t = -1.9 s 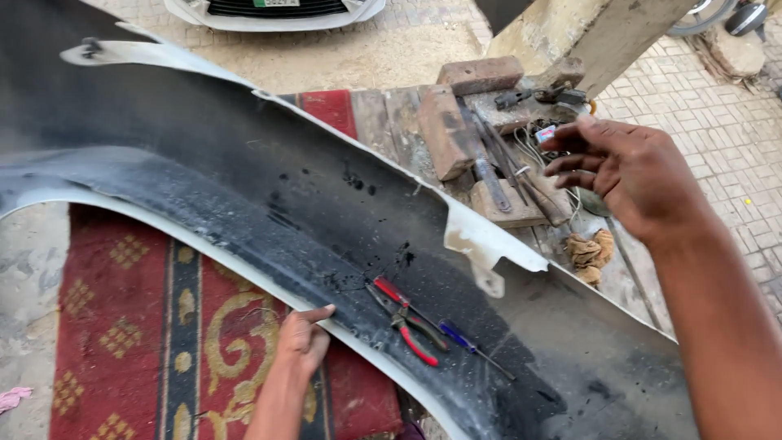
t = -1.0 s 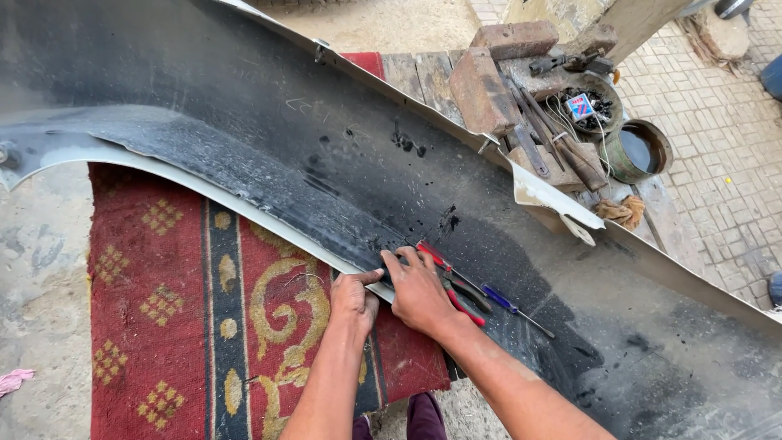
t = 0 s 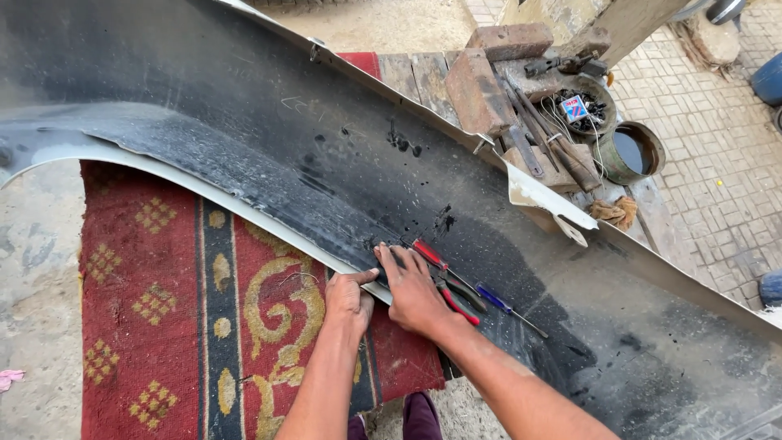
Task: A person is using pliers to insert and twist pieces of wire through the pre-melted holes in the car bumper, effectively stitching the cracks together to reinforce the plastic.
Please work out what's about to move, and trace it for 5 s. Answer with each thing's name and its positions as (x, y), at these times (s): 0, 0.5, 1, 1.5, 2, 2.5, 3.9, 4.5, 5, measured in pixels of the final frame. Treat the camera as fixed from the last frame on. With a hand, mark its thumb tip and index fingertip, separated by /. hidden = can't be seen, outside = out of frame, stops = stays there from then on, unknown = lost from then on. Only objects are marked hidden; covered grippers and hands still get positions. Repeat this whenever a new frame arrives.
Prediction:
red-handled needle-nose pliers: (452, 291) (452, 291) (452, 291) (452, 291) (434, 276) (441, 287) (584, 106) (591, 127) (586, 128)
left hand: (379, 276)/(358, 260) (379, 273)/(356, 256) (380, 271)/(357, 254) (378, 268)/(356, 252) (367, 283)/(351, 270) (354, 271)/(346, 267) (353, 260)/(357, 256) stops
right hand: (407, 295)/(384, 246) (402, 292)/(379, 250) (406, 273)/(380, 224) (405, 271)/(382, 236) (438, 305)/(444, 273) (439, 306)/(456, 284) (578, 131)/(582, 129) (585, 146)/(591, 145) (579, 150)/(588, 152)

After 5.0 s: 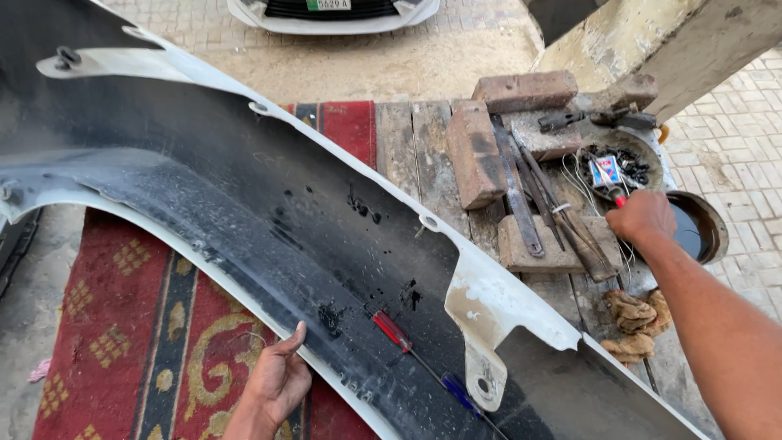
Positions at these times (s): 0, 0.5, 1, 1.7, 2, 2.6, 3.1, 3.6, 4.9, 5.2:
red-handled needle-nose pliers: (616, 194) (613, 197) (653, 176) (271, 362) (254, 402) (324, 383) (302, 404) (300, 412) (307, 411) outside
looped thin metal wire: (591, 189) (594, 196) (644, 222) (292, 368) (272, 378) (252, 339) (239, 295) (236, 305) (261, 330) (278, 313)
white car bumper with black inside: (401, 297) (401, 299) (399, 299) (379, 305) stops
left hand: (306, 328)/(314, 320) (307, 332)/(312, 325) (308, 336)/(303, 332) (214, 266)/(255, 256) (286, 320)/(307, 306) (266, 308)/(281, 306) (240, 306)/(269, 291) (244, 286)/(254, 301) (281, 318)/(286, 324) (293, 316)/(277, 339)
right hand: (612, 217)/(622, 220) (614, 213)/(624, 218) (672, 201)/(663, 194) (314, 340)/(316, 302) (276, 392)/(280, 373) (330, 376)/(332, 361) (317, 399)/(311, 385) (323, 411)/(316, 393) (314, 373)/(323, 414) (344, 389)/outside

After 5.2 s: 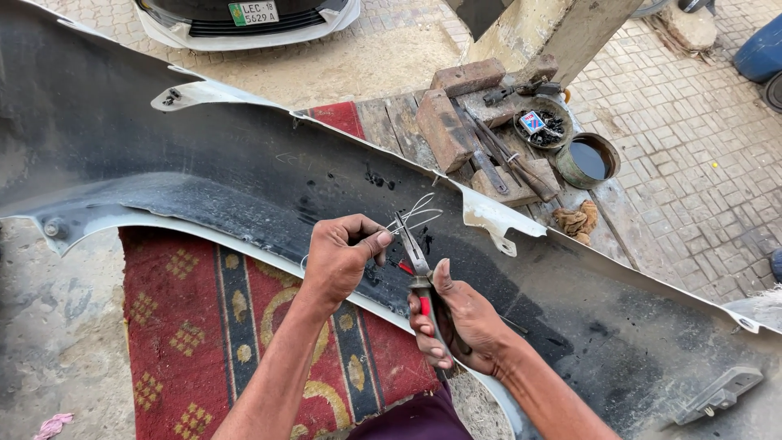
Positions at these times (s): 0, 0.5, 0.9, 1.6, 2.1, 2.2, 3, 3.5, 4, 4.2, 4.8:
red-handled needle-nose pliers: (422, 284) (444, 270) (452, 263) (446, 266) (446, 276) (447, 272) (443, 273) (447, 269) (447, 269) (451, 269) (454, 277)
looped thin metal wire: (385, 232) (401, 233) (400, 235) (396, 229) (395, 231) (395, 228) (397, 229) (392, 224) (404, 228) stops
left hand: (392, 234)/(387, 249) (403, 229)/(398, 245) (401, 227)/(408, 236) (416, 228)/(410, 242) (415, 231)/(403, 247) (416, 231)/(409, 245) (414, 231)/(405, 246) (414, 231)/(416, 235) (415, 228)/(417, 232) (417, 229)/(419, 233) (422, 232)/(424, 236)
right hand: (441, 259)/(415, 312) (428, 281)/(413, 291) (441, 275)/(434, 266) (438, 278)/(446, 254) (436, 289)/(451, 257) (437, 288)/(453, 256) (421, 281)/(436, 261) (429, 270)/(443, 258) (432, 268)/(446, 253) (437, 268)/(450, 253) (451, 292)/(457, 260)

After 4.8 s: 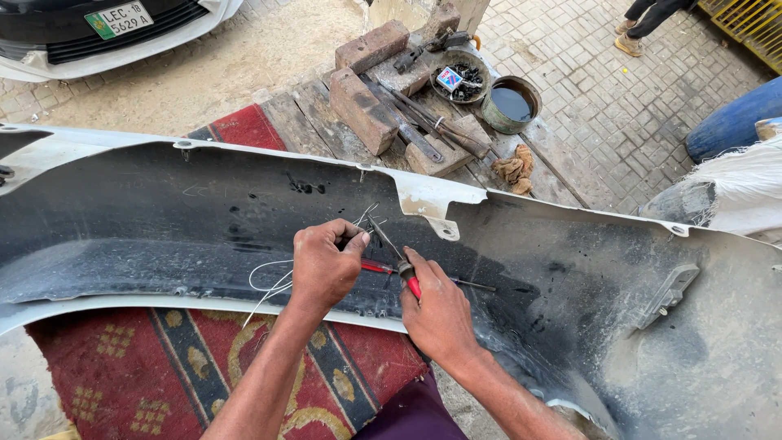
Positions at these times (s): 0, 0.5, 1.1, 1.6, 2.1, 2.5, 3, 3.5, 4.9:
looped thin metal wire: (345, 241) (348, 236) (350, 241) (344, 249) (342, 252) (358, 265) (359, 265) (350, 257) (308, 261)
left hand: (362, 235)/(365, 239) (369, 237)/(366, 251) (370, 240)/(367, 257) (369, 243)/(364, 259) (367, 251)/(371, 256) (378, 259)/(381, 264) (379, 264)/(380, 267) (362, 254)/(363, 269) (355, 245)/(352, 253)
right hand: (408, 288)/(406, 252) (382, 284)/(394, 273) (395, 283)/(395, 265) (383, 284)/(395, 284) (394, 290)/(388, 274) (376, 288)/(371, 274) (374, 291)/(387, 303) (386, 297)/(386, 287) (387, 293)/(393, 273)

